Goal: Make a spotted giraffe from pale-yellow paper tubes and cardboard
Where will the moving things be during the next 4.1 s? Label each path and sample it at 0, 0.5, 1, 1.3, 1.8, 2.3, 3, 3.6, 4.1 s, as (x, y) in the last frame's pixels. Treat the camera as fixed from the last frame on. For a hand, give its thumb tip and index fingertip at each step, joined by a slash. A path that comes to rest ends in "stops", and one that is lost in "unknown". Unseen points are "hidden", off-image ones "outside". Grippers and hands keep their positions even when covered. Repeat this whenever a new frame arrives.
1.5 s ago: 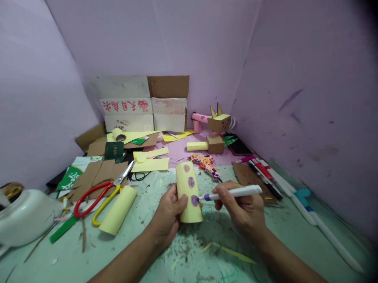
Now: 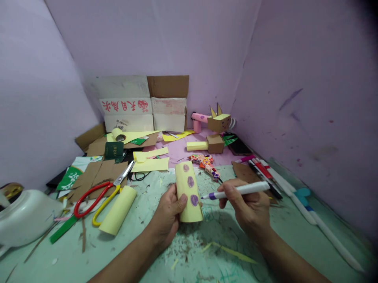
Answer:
white marker with purple tip: (238, 190) (229, 195) (231, 193) (235, 190) (229, 194) (231, 193) (229, 198) (226, 198) (240, 188)
right hand: (223, 185)/(218, 195) (215, 190)/(212, 200) (216, 190)/(212, 200) (222, 185)/(216, 195) (215, 190)/(212, 196) (218, 189)/(214, 196) (214, 194)/(211, 204) (212, 194)/(209, 204) (229, 183)/(220, 183)

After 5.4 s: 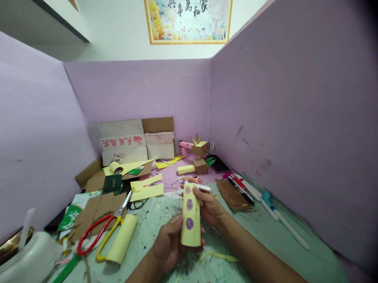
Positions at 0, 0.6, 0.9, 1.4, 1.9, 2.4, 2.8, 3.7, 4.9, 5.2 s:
pale-yellow paper tube with purple spots: (191, 214) (189, 207) (191, 211) (186, 219) (181, 215) (183, 218) stops
white marker with purple tip: (201, 188) (202, 182) (201, 184) (203, 182) (221, 181) (211, 194) (211, 195) (208, 197) stops
left hand: (186, 215)/(195, 218) (190, 220)/(192, 213) (200, 231)/(189, 213) (189, 219)/(189, 213) (185, 215)/(185, 209) (189, 216)/(188, 211) (192, 218)/(191, 215) (192, 218)/(190, 211) stops
right hand: (191, 187)/(189, 177) (197, 180)/(195, 176) (190, 186)/(194, 178) (192, 181)/(195, 175) (217, 176)/(212, 179) (204, 191)/(200, 195) (202, 194)/(199, 198) (199, 196)/(196, 198) (198, 196)/(196, 201) (198, 198)/(195, 201)

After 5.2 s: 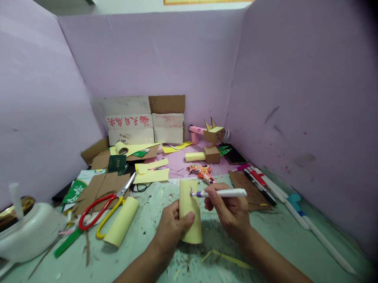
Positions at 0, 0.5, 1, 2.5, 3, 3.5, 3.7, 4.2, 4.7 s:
white marker with purple tip: (220, 193) (222, 191) (227, 188) (226, 191) (223, 192) (223, 191) (221, 193) (222, 191) (223, 191)
right hand: (209, 191)/(205, 194) (212, 187)/(208, 192) (217, 184)/(212, 189) (215, 187)/(209, 189) (211, 189)/(207, 193) (211, 190)/(207, 190) (211, 191)/(206, 195) (212, 190)/(207, 188) (213, 188)/(208, 187)

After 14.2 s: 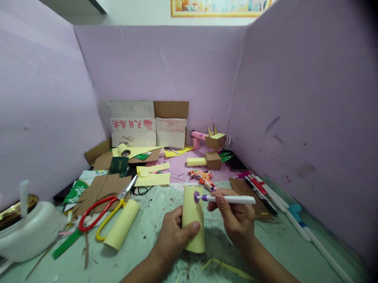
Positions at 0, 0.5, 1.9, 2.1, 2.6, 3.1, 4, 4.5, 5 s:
pale-yellow paper tube with purple spots: (194, 219) (194, 219) (190, 213) stops
white marker with purple tip: (227, 199) (228, 197) (222, 202) (220, 203) (216, 203) (217, 203) (222, 200) (217, 202) (219, 202)
left hand: (202, 223)/(200, 213) (202, 223)/(200, 213) (202, 231)/(195, 209) stops
right hand: (217, 196)/(212, 200) (218, 194)/(213, 193) (211, 201)/(207, 203) (210, 203)/(206, 204) (206, 203)/(203, 204) (207, 200)/(205, 206) (211, 198)/(208, 203) (208, 199)/(205, 203) (208, 200)/(205, 205)

